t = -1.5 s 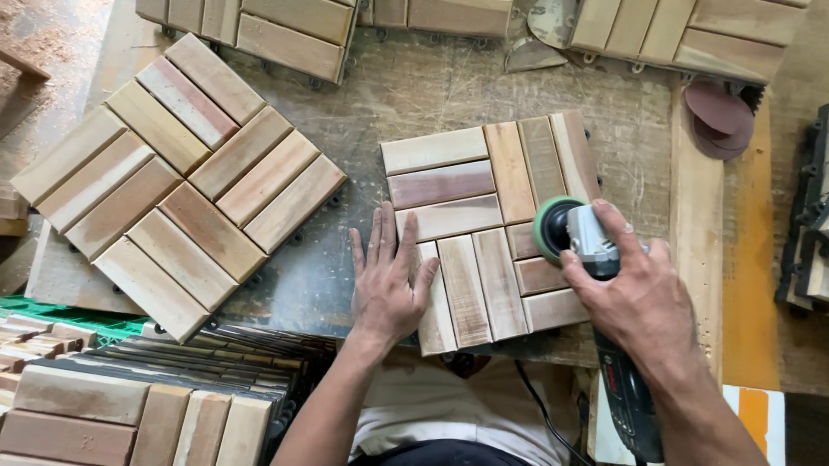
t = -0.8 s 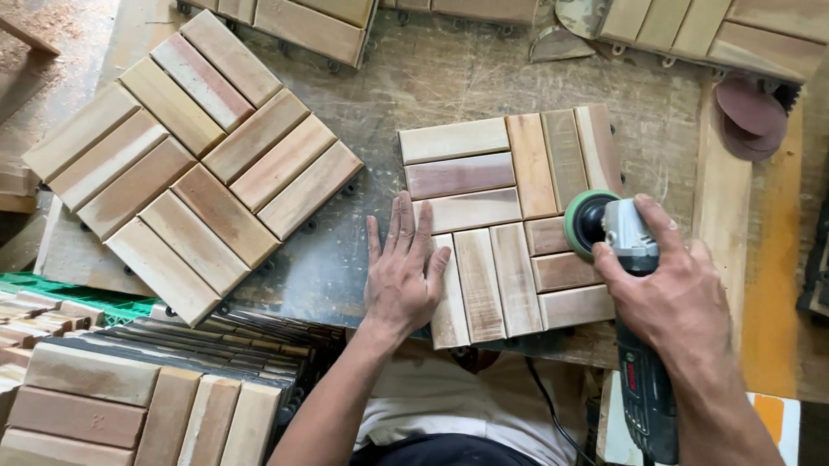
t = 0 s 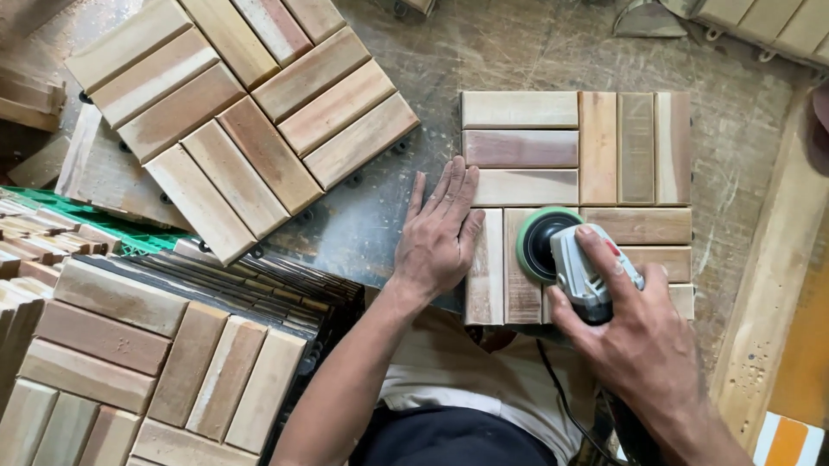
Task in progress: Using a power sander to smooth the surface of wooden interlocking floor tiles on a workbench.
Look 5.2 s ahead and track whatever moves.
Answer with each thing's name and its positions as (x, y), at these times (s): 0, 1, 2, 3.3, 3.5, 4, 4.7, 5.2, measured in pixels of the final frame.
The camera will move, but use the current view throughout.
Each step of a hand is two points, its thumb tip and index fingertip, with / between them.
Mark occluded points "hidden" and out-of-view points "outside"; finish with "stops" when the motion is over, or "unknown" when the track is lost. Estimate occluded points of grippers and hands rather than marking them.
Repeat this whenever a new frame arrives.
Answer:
power sander with green pad: (598, 317) (598, 271) (565, 279) (648, 359) (638, 382) (737, 339) (604, 274) (549, 270)
left hand: (481, 215)/(474, 167) (481, 214)/(473, 165) (454, 216)/(462, 160) (529, 216)/(500, 155) (533, 217)/(500, 152) (561, 319)/(544, 234) (523, 350)/(536, 311) (499, 329)/(489, 284)
right hand: (552, 305)/(584, 229) (552, 235)/(584, 165) (513, 267)/(532, 186) (604, 343)/(642, 266) (597, 384)/(636, 312) (719, 274)/(773, 231) (557, 219)/(596, 160) (492, 232)/(518, 160)

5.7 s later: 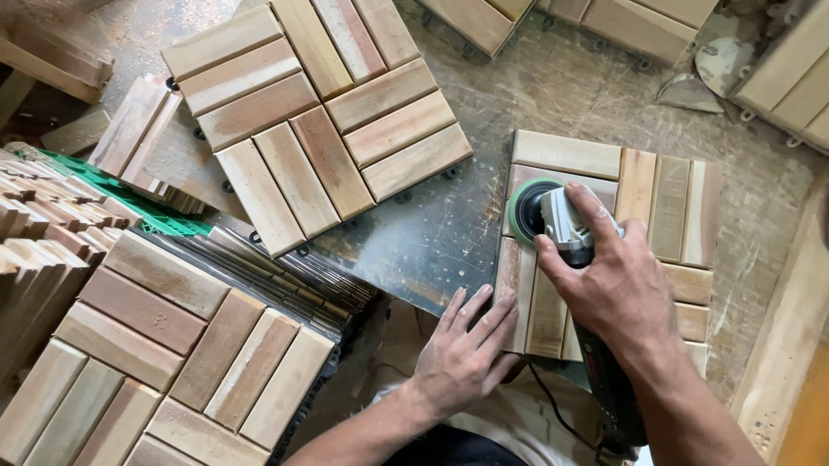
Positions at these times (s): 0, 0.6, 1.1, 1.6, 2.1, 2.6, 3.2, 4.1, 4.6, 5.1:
power sander with green pad: (583, 285) (586, 237) (636, 226) (702, 232) (754, 254) (754, 325) (693, 303) (638, 217) (575, 210) (635, 215)
left hand: (519, 356)/(519, 309) (524, 358)/(521, 308) (545, 356)/(526, 286) (603, 279)/(560, 206) (610, 267)/(589, 183) (608, 265)/(588, 182) (613, 297)/(580, 193) (606, 291)/(567, 292) (576, 302)/(551, 305) (583, 298)/(554, 301)
right hand: (539, 243)/(572, 183) (544, 174)/(575, 123) (605, 152)/(646, 110) (681, 157)/(728, 118) (748, 174)/(793, 143) (738, 252)/(788, 213) (659, 242)/(706, 197) (604, 151)/(643, 104) (532, 149)/(563, 93) (603, 147)/(642, 99)

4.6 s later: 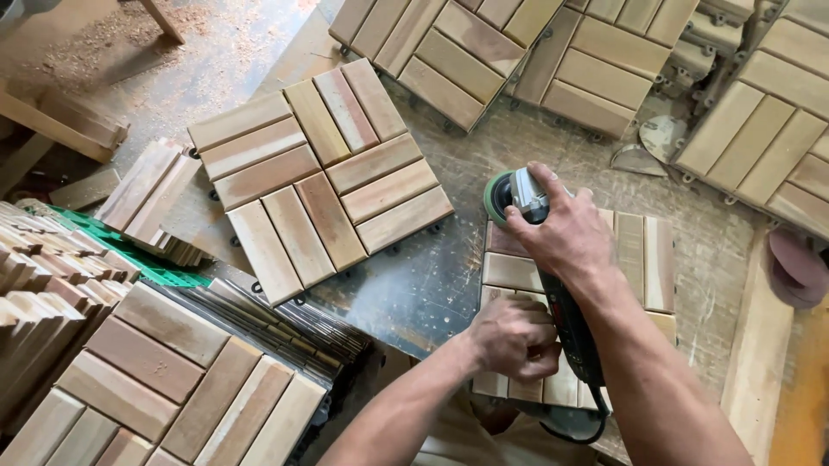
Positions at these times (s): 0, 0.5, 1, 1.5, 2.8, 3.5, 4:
power sander with green pad: (549, 264) (602, 268) (693, 298) (714, 377) (661, 428) outside (624, 456)
wooden interlocking floor tile: (578, 302) (585, 298) (589, 299) (581, 293) (582, 287) stops
left hand: (557, 348)/(534, 352) (562, 345)/(536, 348) (543, 283)/(534, 266) (551, 264)/(523, 207) (547, 247)/(532, 203) (546, 248)/(530, 203) (543, 254)/(537, 213)
right hand: (509, 212)/(532, 166) (569, 210)/(598, 170) (675, 231)/(712, 204) (696, 309)/(732, 276) (619, 396)/(659, 336) (693, 442)/(734, 400) (581, 445)/(624, 381)

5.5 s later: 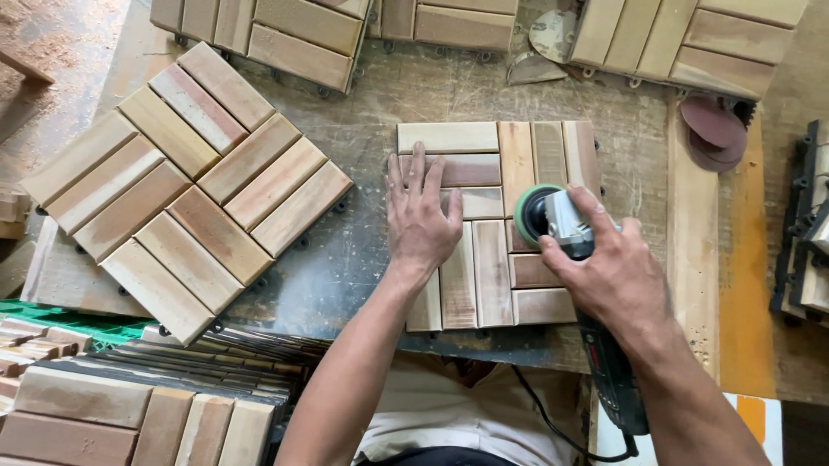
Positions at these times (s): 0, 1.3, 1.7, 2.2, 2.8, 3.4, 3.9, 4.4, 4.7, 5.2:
power sander with green pad: (591, 290) (648, 319) (619, 320) (573, 321) (614, 341) (658, 349) (650, 373) (587, 377) (593, 372) (656, 357)
right hand: (542, 241)/(573, 184) (615, 261)/(655, 214) (579, 267)/(616, 214) (528, 289)/(558, 226) (575, 300)/(611, 245) (625, 297)/(670, 251) (613, 339)/(657, 284) (548, 376)/(583, 306) (553, 361)/(589, 295) (622, 307)/(670, 262)

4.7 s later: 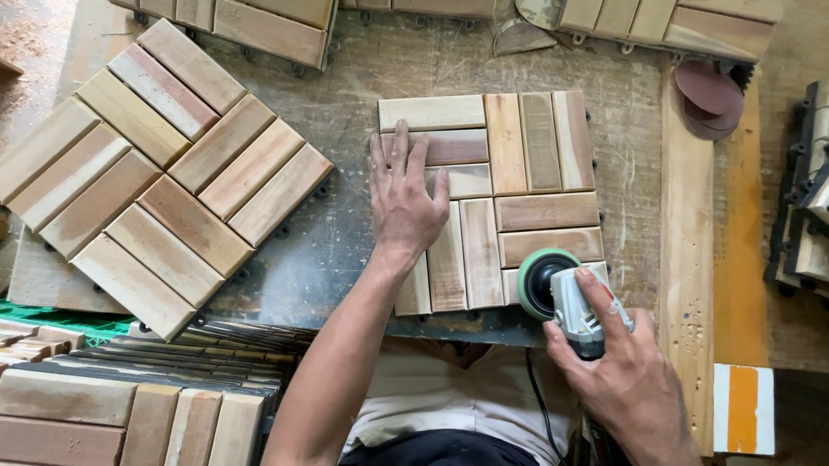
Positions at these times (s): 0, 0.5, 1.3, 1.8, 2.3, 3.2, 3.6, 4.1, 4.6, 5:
power sander with green pad: (586, 349) (650, 332) (559, 316) (581, 336) (608, 336) (626, 359) (599, 329) (628, 271) (569, 232) (562, 191)
right hand: (546, 340)/(581, 272) (615, 283)/(665, 234) (520, 289)/(554, 220) (541, 314)/(575, 248) (570, 306)/(609, 241) (590, 345)/(632, 281) (564, 303)/(596, 239) (591, 209)/(636, 164) (524, 172)/(561, 120) (515, 134)/(551, 78)

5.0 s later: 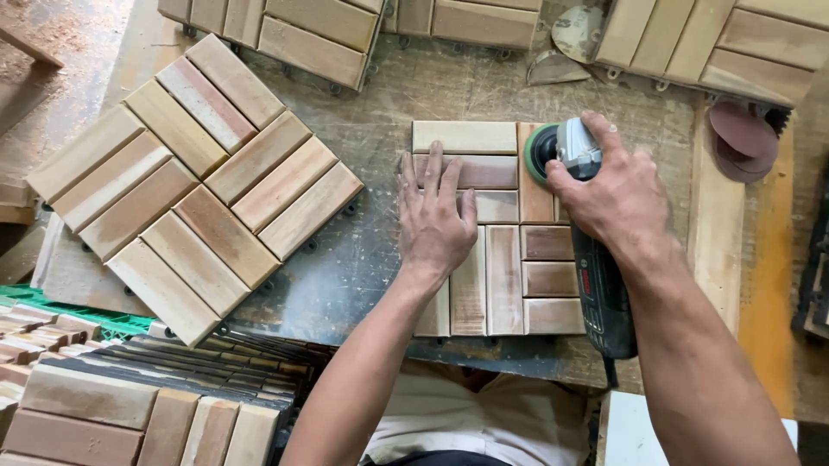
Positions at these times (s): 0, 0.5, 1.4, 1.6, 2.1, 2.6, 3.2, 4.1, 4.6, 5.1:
power sander with green pad: (591, 228) (592, 195) (618, 238) (620, 249) (657, 273) (649, 296) (648, 225) (591, 198) (591, 255) (638, 271)
right hand: (547, 169)/(587, 116) (555, 131)/(589, 80) (582, 182)/(617, 132) (579, 192)/(618, 141) (622, 212)/(662, 162) (610, 234)/(646, 181) (616, 158)/(662, 112) (551, 131)/(591, 82) (545, 202)/(577, 145) (598, 208)/(634, 158)

